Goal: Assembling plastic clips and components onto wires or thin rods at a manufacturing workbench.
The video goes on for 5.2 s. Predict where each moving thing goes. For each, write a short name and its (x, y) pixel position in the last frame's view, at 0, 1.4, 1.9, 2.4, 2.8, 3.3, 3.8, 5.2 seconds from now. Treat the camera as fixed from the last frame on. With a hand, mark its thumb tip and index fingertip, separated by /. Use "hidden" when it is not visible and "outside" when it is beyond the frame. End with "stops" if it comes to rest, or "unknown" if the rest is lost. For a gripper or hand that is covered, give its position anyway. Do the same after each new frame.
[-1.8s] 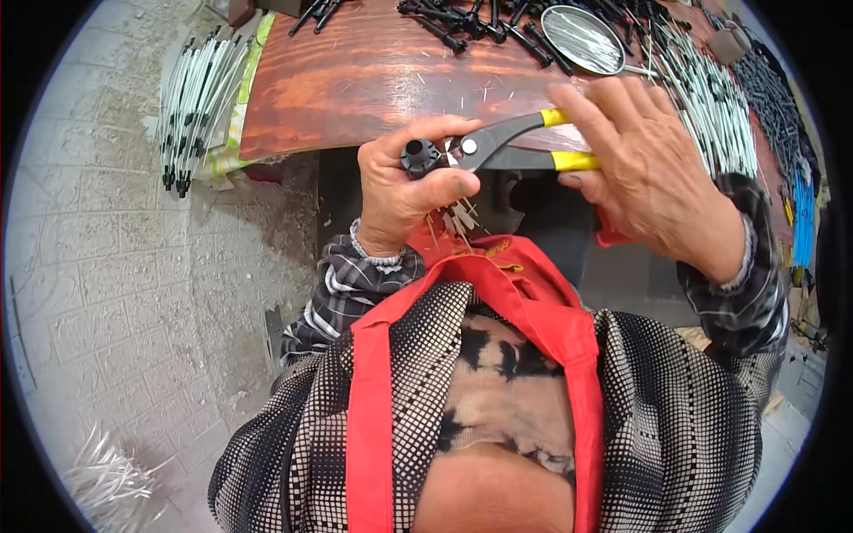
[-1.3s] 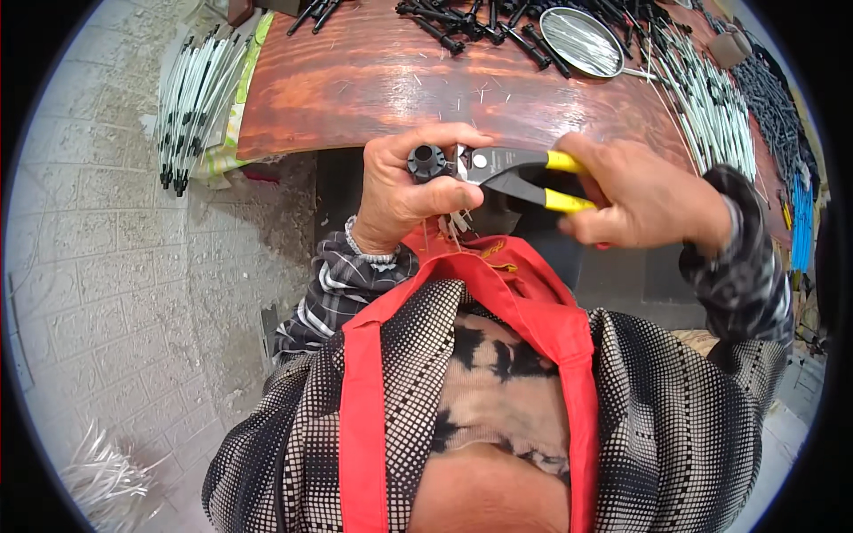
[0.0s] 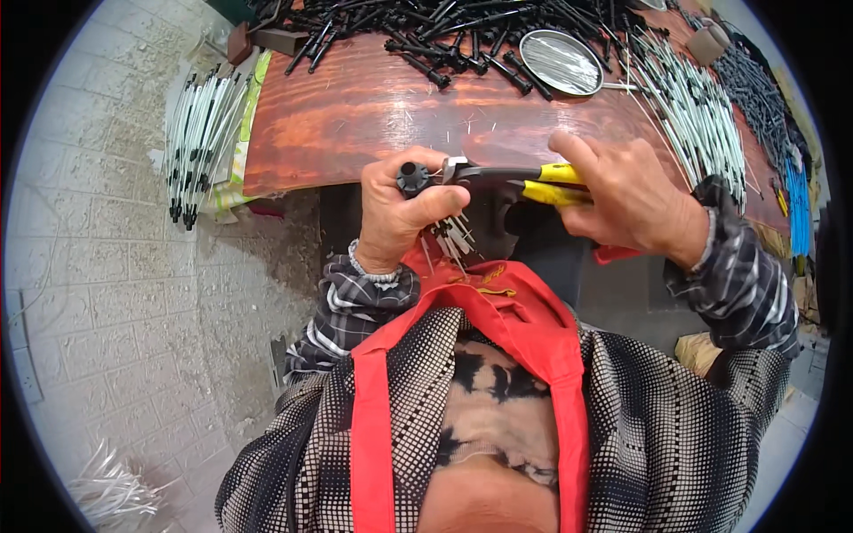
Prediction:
yellow-handled cutting pliers: (525, 180) (528, 266) (531, 177) (528, 182) (532, 188) (524, 181) (517, 183) (509, 157)
white umbrella rib assembly with black hub: (450, 232) (439, 224) (448, 237) (449, 242) (452, 247) (452, 250) (447, 248) (445, 238)
left hand: (466, 199)/(454, 153) (360, 156)/(455, 130) (378, 170)/(467, 134) (394, 173)/(477, 149) (393, 176)/(481, 155) (388, 192)/(466, 149) (370, 186)/(458, 149) (356, 158)/(454, 139)
right hand: (568, 213)/(553, 157) (542, 304)/(509, 286) (598, 197)/(551, 138) (592, 190)/(546, 134) (581, 180)/(560, 134) (561, 178)/(559, 155) (565, 186)/(568, 167) (573, 139)/(579, 124)

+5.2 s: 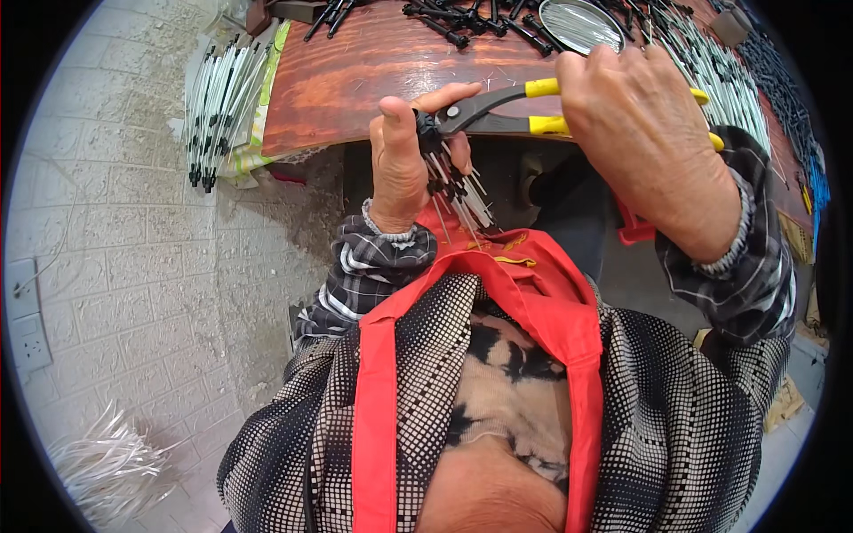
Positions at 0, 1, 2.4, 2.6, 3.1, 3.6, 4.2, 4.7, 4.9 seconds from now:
yellow-handled cutting pliers: (522, 108) (486, 74) (528, 126) (515, 127) (514, 133) (539, 134) (548, 183) (553, 149) (564, 165)
white umbrella rib assembly with black hub: (458, 187) (459, 188) (444, 182) (445, 182) (443, 182) (475, 200) (454, 193) (475, 207) (478, 199)
left hand: (369, 103)/(469, 94) (348, 131)/(452, 77) (357, 112)/(388, 44) (364, 110)/(388, 45) (373, 124)/(405, 46) (485, 184)/(484, 102) (491, 206)/(495, 146) (500, 190)/(490, 135) (504, 205)/(500, 140)
right hand: (586, 93)/(591, 77) (472, 142)/(482, 146) (594, 138)/(568, 95) (589, 137)/(550, 80) (577, 141)/(556, 108) (605, 128)/(589, 105) (612, 230)/(575, 191) (609, 153)/(593, 105) (620, 169)/(597, 117)

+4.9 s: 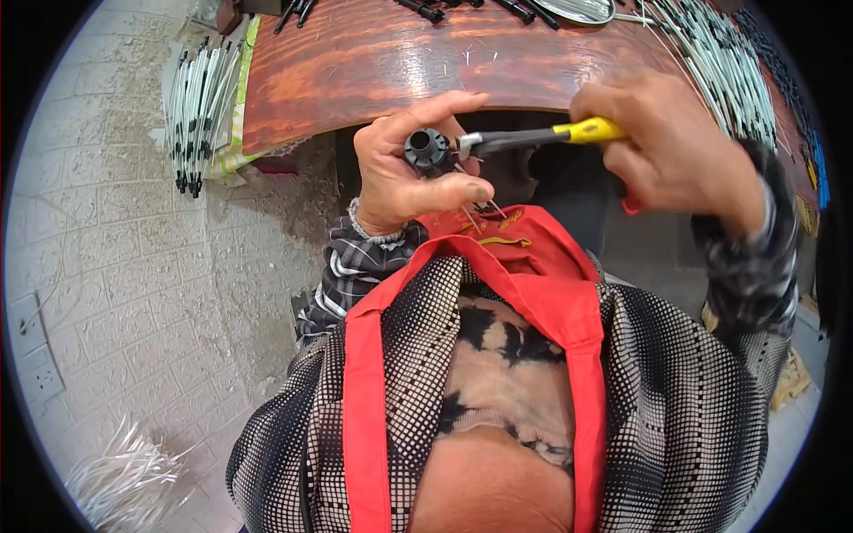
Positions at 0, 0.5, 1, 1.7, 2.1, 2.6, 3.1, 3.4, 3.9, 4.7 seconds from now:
yellow-handled cutting pliers: (549, 135) (521, 121) (544, 156) (549, 141) (525, 126) (531, 110) (521, 117) (526, 108) (496, 84) (525, 39)
white umbrella rib assembly with black hub: (456, 180) (454, 188) (450, 175) (449, 164) (445, 176) (451, 162) (440, 157) (447, 162) (437, 158) (397, 176)
left hand: (485, 184)/(475, 115) (469, 167)/(457, 116) (484, 179)/(478, 122) (499, 194)/(491, 123) (475, 172)/(461, 114) (411, 124)/(462, 87) (332, 106)/(440, 84) (356, 106)/(456, 90) (346, 84)/(430, 76) (266, 134)/(374, 73)
right hand: (612, 136)/(580, 81) (579, 175)/(549, 88) (606, 227)/(566, 190) (614, 206)/(589, 154) (606, 181)/(554, 112) (599, 110)/(577, 72) (582, 134)/(572, 108) (600, 116)/(582, 87) (581, 83)/(567, 57) (539, 61)/(558, 38)

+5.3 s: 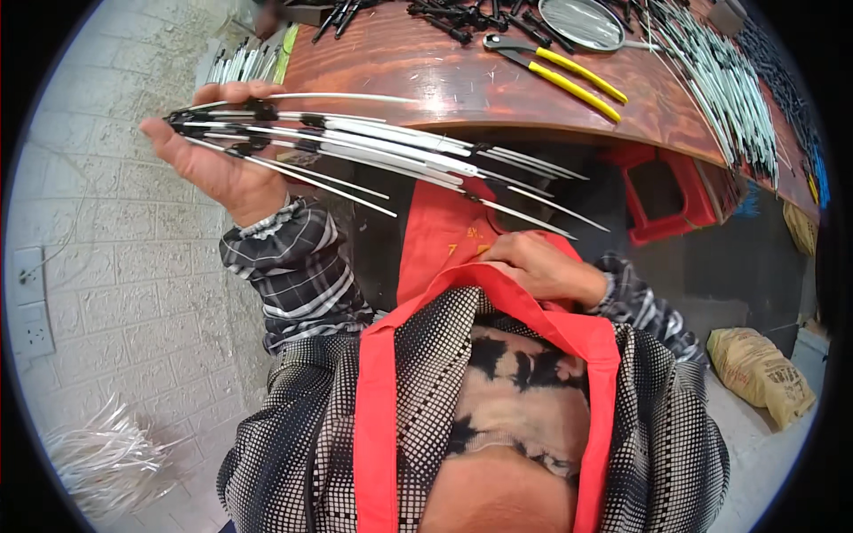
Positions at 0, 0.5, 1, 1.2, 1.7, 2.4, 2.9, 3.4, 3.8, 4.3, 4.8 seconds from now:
white umbrella rib assembly with black hub: (380, 147) (562, 188) (483, 154) (468, 154) (410, 180) (388, 203) (391, 223) (404, 210) (415, 212) stops
left hand: (148, 137)/(215, 78) (319, 134)/(373, 118) (470, 191)/(449, 137) (468, 188)/(452, 142) (420, 219)/(420, 178) (371, 212)/(402, 190) (389, 230)/(400, 207) (397, 224)/(407, 207) (400, 222)/(414, 215) (412, 222)/(415, 219) (401, 212)/(411, 224)
right hand: (485, 271)/(484, 262) (545, 199)/(534, 125) (480, 147)/(487, 167) (451, 168)/(484, 171) (489, 169)/(480, 162) (426, 222)/(419, 213) (431, 245)/(415, 235) (429, 241)/(420, 218) (448, 238)/(434, 220) (425, 243)/(422, 221) (416, 251)/(429, 237)

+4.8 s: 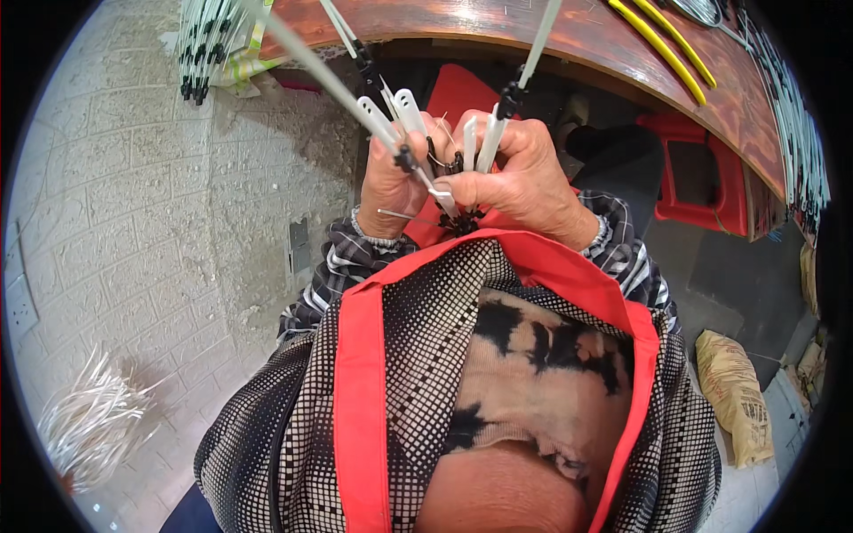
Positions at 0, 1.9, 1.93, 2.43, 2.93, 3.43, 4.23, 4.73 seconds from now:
white umbrella rib assembly with black hub: (440, 144) (470, 129) (467, 129) (459, 133) (464, 130) (454, 130) (446, 171) (446, 175)
black plastic notched tube: hidden hidden hidden hidden outside outside (453, 131) (455, 143)
left hand: (423, 136)/(432, 150) outside outside outside outside outside (433, 140)/(462, 120) (442, 152)/(467, 128)
right hand: (438, 188)/(455, 172) (462, 158)/(461, 147) (460, 158)/(460, 147) (453, 166)/(453, 155) (453, 165)/(449, 150) (454, 163)/(454, 150) (450, 194)/(451, 176) (449, 198)/(459, 182)

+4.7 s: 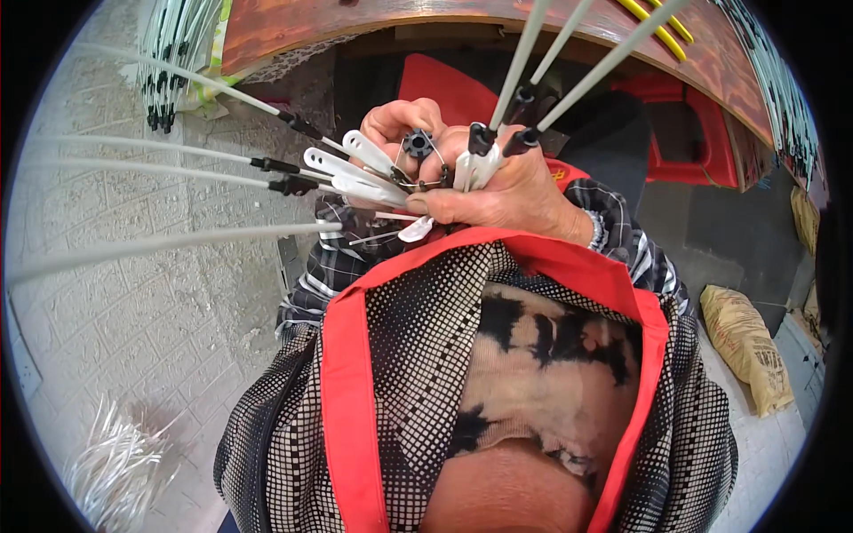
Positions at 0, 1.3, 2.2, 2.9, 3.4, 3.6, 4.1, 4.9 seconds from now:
white umbrella rib assembly with black hub: (413, 180) (413, 185) (414, 172) (425, 148) (421, 145) (423, 143) (411, 140) (393, 147)
black plastic notched tube: (418, 143) (419, 162) (415, 151) (426, 131) (423, 134) (423, 133) (408, 130) (399, 138)
left hand: (406, 155)/(429, 125) (410, 157)/(425, 131) (370, 150)/(419, 131) (409, 171)/(429, 114) (403, 170)/(418, 115) (416, 153)/(422, 119) (404, 137)/(404, 116) (399, 148)/(405, 129)
right hand: (421, 205)/(429, 186) (422, 198)/(436, 185) (414, 188)/(432, 171) (429, 171)/(438, 151) (425, 169)/(435, 153) (429, 169)/(444, 155) (451, 175)/(441, 145) (432, 163)/(425, 146)

